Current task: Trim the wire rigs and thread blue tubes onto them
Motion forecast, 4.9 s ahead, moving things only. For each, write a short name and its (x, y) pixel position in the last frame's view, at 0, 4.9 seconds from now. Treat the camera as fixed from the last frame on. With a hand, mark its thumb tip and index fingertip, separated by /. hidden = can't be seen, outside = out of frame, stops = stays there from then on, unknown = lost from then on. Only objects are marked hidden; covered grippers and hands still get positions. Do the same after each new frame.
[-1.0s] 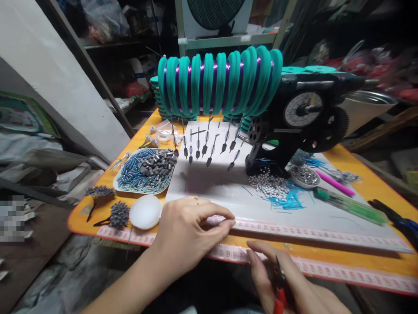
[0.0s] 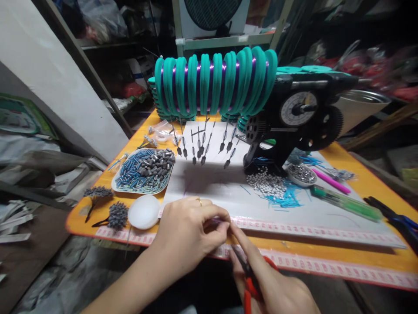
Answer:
left hand: (221, 223)/(228, 226) (226, 247)/(243, 242)

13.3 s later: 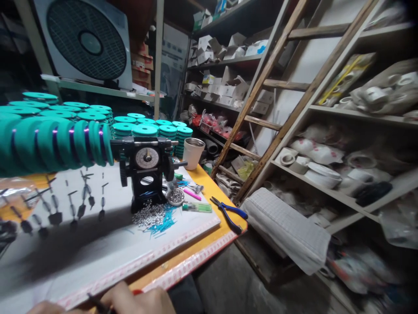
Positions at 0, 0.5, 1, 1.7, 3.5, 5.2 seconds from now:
thin purple wire strands: hidden hidden hidden (75, 302) outside outside

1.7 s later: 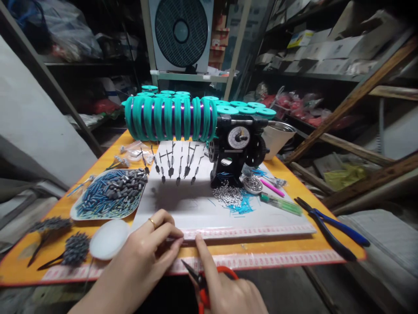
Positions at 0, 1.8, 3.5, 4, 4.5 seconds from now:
red-handled scissors: (204, 283) (203, 311) hidden (190, 235) (238, 257)
thin purple wire strands: (186, 237) (189, 275) (148, 221) (116, 213) hidden
left hand: (177, 238)/(184, 244) (183, 269)/(189, 274) (146, 236)/(145, 241) (106, 203)/(109, 206) (169, 234)/(179, 228)
right hand: (216, 280)/(202, 240) outside/(188, 298) unknown

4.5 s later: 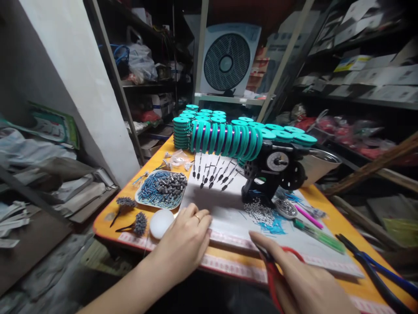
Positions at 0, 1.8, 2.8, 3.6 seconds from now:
red-handled scissors: (274, 266) (375, 243) (331, 216) (341, 228)
left hand: (209, 231)/(216, 229) (247, 301)/(255, 303) outside/(285, 301) (237, 280)/(246, 264)
right hand: (270, 253)/(249, 226) (364, 233)/(355, 216) (323, 220)/(320, 208) outside/(334, 286)

